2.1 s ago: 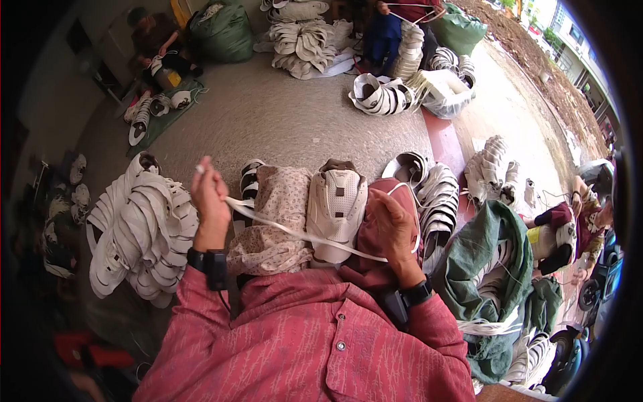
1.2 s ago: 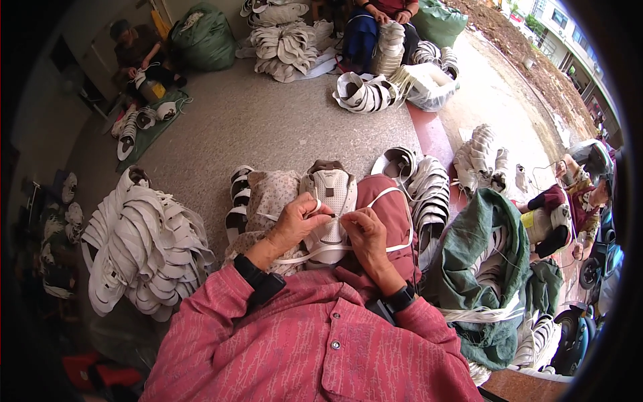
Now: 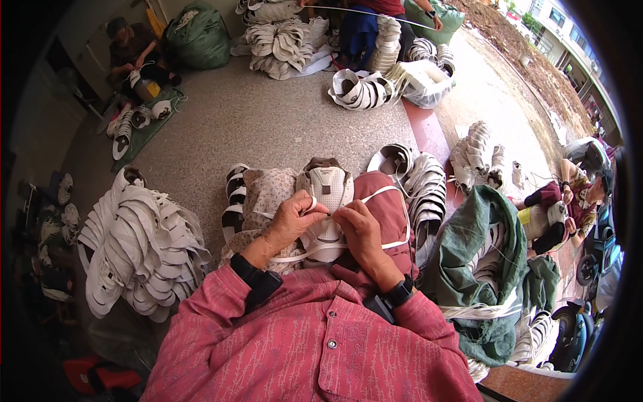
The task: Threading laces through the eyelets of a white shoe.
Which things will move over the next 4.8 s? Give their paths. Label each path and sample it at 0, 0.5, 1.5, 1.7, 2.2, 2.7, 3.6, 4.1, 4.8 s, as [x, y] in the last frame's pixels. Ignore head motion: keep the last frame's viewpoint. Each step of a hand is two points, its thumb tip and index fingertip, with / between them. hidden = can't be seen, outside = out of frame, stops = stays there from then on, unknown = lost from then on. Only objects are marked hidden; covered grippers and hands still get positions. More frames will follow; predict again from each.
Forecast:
white shoelace: [327, 245] [324, 245] [334, 218] [352, 221] [334, 215] [333, 213] [329, 214] [335, 234] [345, 222]
left hand: [324, 217]/[325, 212] [319, 217]/[317, 209] [304, 226]/[293, 218] [312, 228]/[304, 234] [219, 208]/[228, 218] [99, 219]/[103, 211] [319, 196]/[320, 192] [337, 204]/[338, 201] [335, 204]/[338, 199]
right hand: [339, 219]/[337, 214] [337, 215]/[337, 210] [398, 240]/[395, 246] [514, 245]/[502, 255] [560, 259]/[562, 253] [529, 262]/[529, 255] [360, 207]/[360, 207] [348, 218]/[348, 220] [348, 216]/[346, 202]

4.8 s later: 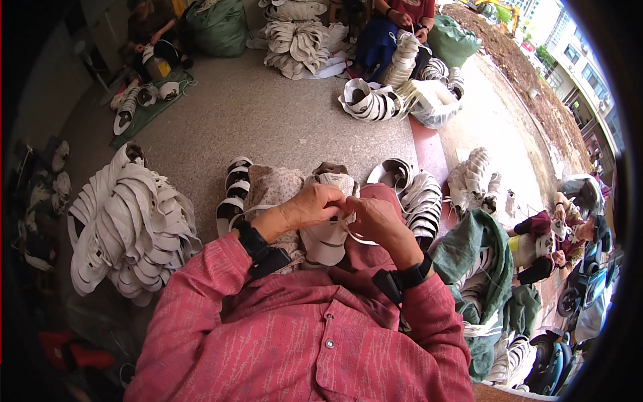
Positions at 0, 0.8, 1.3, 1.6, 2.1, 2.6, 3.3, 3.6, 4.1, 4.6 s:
white shoelace: [347, 229] [348, 230] [322, 220] [329, 224] [335, 220] [339, 223] [340, 226] [341, 226] [337, 219] [339, 221]
left hand: [340, 210]/[343, 206] [345, 206]/[345, 204] [294, 197]/[290, 181] [310, 230]/[313, 235] [316, 221]/[310, 223] [317, 221]/[311, 220] [318, 226]/[320, 207] [319, 225]/[315, 211] [348, 174]/[350, 157] [342, 163]/[349, 164]
right hand: [351, 224]/[350, 209] [348, 221]/[355, 213] [344, 219]/[346, 209] [341, 215]/[341, 213] [377, 199]/[370, 201] [359, 203]/[356, 198] [331, 217]/[327, 213] [331, 214]/[326, 214] [378, 159]/[377, 158] [349, 163]/[355, 144]

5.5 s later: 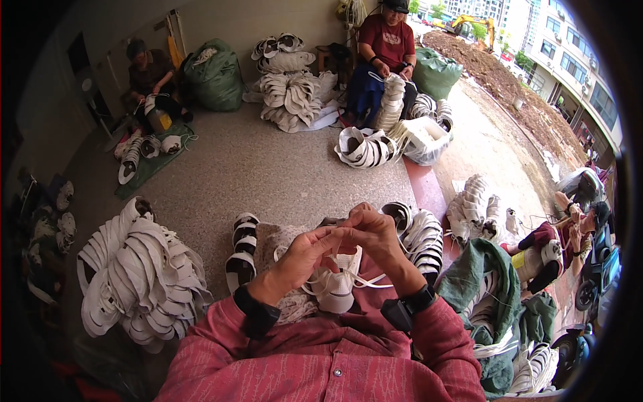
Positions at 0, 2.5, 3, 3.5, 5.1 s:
white shoelace: [346, 270] [404, 223] [400, 217] [388, 232] hidden
left hand: [337, 234]/[348, 239] [332, 273]/[330, 269] [329, 273]/[334, 271] [331, 275]/[334, 273] [337, 315]/[348, 299]

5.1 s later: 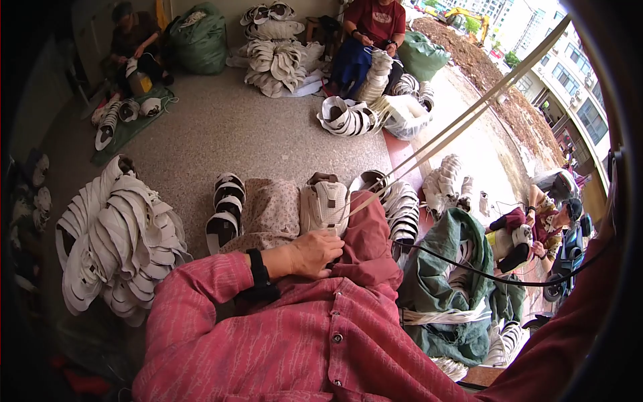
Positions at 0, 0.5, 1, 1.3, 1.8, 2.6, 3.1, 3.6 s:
white shoelace: hidden hidden [373, 206] [335, 218] [324, 220] [322, 219] [327, 220] [328, 218]
left hand: [326, 270]/[336, 254] [333, 209]/[336, 199] [327, 176]/[331, 182] [214, 160]/[225, 167] [280, 205]/[278, 193] [311, 218]/[299, 218] [301, 206]/[297, 201] [328, 187]/[329, 183]

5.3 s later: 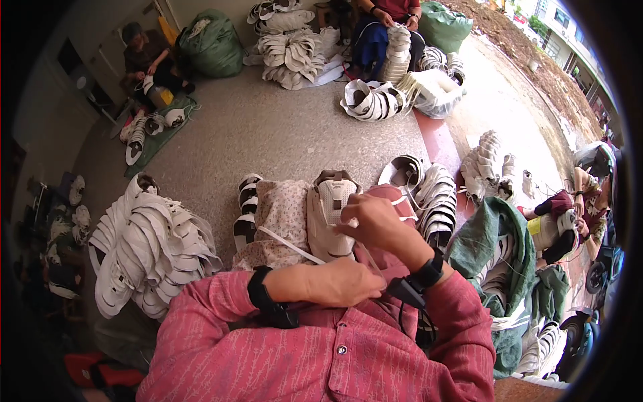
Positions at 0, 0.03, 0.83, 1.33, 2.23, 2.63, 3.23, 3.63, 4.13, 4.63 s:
white shoelace: [306, 254] [307, 256] [290, 247] [336, 219] [356, 219] [352, 224] [357, 226] [356, 225] [348, 222] [331, 203]
left hand: [378, 292]/[374, 284] [377, 295]/[372, 287] [361, 303]/[360, 295] [213, 192]/[221, 208] [349, 209]/[349, 202] [348, 216]/[349, 211] [349, 219]/[352, 213] [350, 219]/[353, 213] [340, 187]/[337, 186] [148, 91]/[147, 93]
right hand: [346, 221]/[351, 219] [344, 226]/[349, 222] [325, 244]/[330, 245] [556, 146]/[552, 145] [384, 206]/[382, 202] [363, 227]/[363, 227] [365, 214]/[364, 200] [363, 219]/[365, 206] [362, 216]/[367, 209] [359, 207]/[360, 206]

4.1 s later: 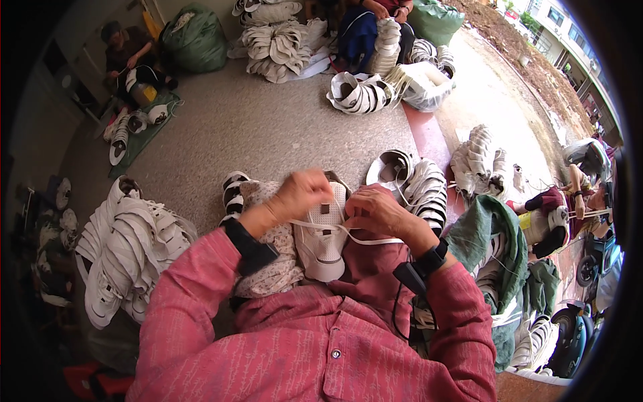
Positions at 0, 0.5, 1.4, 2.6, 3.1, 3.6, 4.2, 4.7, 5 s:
white shoelace: [337, 228] [319, 205] [332, 223] [322, 228] [320, 227] [330, 226] [288, 215] [288, 215] [278, 223]
left hand: [328, 192]/[325, 191] [127, 94]/[126, 96] [325, 219]/[323, 207] [328, 173]/[318, 181] [291, 230]/[304, 239] [227, 177]/[249, 193] [113, 174]/[119, 165] [97, 168]/[104, 159] [119, 172]/[129, 168]
right hand: [351, 222]/[357, 215] [348, 213]/[349, 211] [348, 229]/[349, 223] [353, 224]/[352, 211] [352, 197]/[348, 202] [466, 220]/[467, 222] [331, 228]/[333, 222] [325, 233]/[326, 225] [324, 232]/[326, 223]

